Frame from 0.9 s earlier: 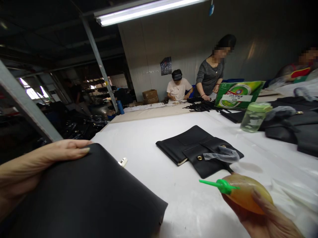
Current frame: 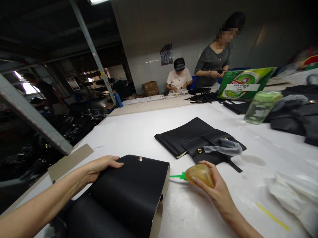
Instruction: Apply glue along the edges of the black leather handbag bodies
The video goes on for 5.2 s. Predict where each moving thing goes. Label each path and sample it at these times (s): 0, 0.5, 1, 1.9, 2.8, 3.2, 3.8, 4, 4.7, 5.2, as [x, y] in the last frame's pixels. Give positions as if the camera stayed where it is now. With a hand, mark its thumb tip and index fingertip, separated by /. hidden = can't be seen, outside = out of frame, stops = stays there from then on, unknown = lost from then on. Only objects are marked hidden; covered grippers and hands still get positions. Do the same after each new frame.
black leather handbag body: [122, 200] [122, 200] [122, 201] [121, 202] [119, 204] stops
glue squeeze bottle with green nozzle: [198, 176] [192, 172] [192, 168] [191, 173] [193, 184] [195, 190] [193, 190] [193, 191] [192, 185] [192, 183]
right hand: [195, 175]/[201, 164] [189, 168]/[193, 162] [188, 167]/[194, 159] [188, 172]/[192, 161] [192, 179]/[195, 173] [194, 184]/[196, 177] [192, 187]/[196, 177] [192, 187]/[195, 176] [190, 182]/[194, 171] [190, 180]/[194, 170]

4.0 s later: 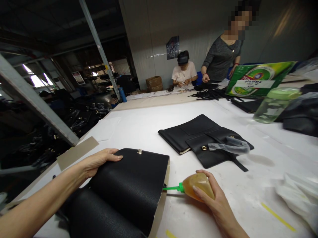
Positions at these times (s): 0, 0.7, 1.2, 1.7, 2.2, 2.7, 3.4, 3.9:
black leather handbag body: [122, 194] [123, 195] [123, 196] [123, 197] [123, 200] [122, 202] [122, 204] [121, 205]
glue squeeze bottle with green nozzle: [197, 187] [196, 181] [196, 179] [194, 174] [196, 186] [194, 193] [193, 186] [191, 197]
right hand: [196, 183]/[200, 173] [194, 178]/[198, 167] [194, 176]/[198, 166] [192, 172]/[195, 163] [195, 182]/[198, 172] [193, 189]/[197, 175] [193, 185]/[196, 171] [189, 194]/[192, 177]

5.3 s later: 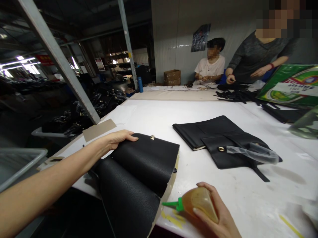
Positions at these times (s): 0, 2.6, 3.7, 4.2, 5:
black leather handbag body: [138, 181] [140, 157] [135, 153] [134, 154] [135, 156]
glue squeeze bottle with green nozzle: [198, 205] hidden [192, 142] [191, 146] [192, 151]
left hand: [140, 141]/[140, 139] [130, 134]/[136, 126] [123, 131]/[128, 124] [122, 132]/[126, 125] [122, 133]/[127, 126]

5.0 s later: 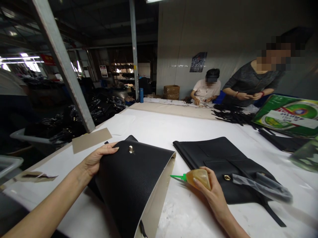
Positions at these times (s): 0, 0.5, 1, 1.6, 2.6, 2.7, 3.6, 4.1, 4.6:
black leather handbag body: [132, 184] [133, 184] [132, 185] [133, 184] [132, 187] [132, 187] [130, 193] stops
glue squeeze bottle with green nozzle: [197, 179] [196, 186] [195, 184] [197, 167] [193, 181] [193, 190] [194, 203] [192, 213] [194, 200]
left hand: [119, 151]/[126, 143] [119, 150]/[126, 142] [120, 151]/[126, 143] [120, 151]/[127, 143] [119, 152]/[125, 144] [119, 152]/[125, 144] [116, 158]/[125, 148] [114, 160]/[123, 150] [114, 160]/[123, 150]
right hand: [197, 180]/[201, 170] [196, 184]/[199, 173] [195, 182]/[198, 171] [194, 165]/[203, 158] [192, 178]/[196, 170] [192, 184]/[195, 174] [192, 202]/[196, 187] [193, 209]/[196, 191] [194, 204]/[199, 188]

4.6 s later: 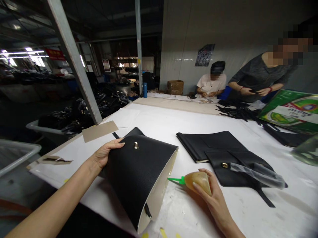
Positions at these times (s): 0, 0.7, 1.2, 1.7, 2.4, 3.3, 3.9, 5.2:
black leather handbag body: [139, 175] [136, 180] [134, 184] [134, 184] [139, 179] [157, 161] [157, 159] [156, 162]
glue squeeze bottle with green nozzle: [196, 182] [197, 196] [192, 209] [195, 197] [209, 208] [229, 188] [211, 169] [214, 178]
left hand: [125, 147]/[132, 139] [122, 153]/[131, 144] [119, 160]/[128, 150] [120, 161]/[129, 151] [150, 143]/[153, 144] [138, 150]/[143, 137] [139, 148]/[144, 135] [139, 150]/[144, 138]
right hand: [196, 185]/[200, 173] [194, 199]/[198, 184] [193, 205]/[195, 187] [192, 201]/[197, 186] [211, 201]/[210, 191] [231, 185]/[233, 177] [210, 168]/[216, 162] [215, 175]/[218, 169]

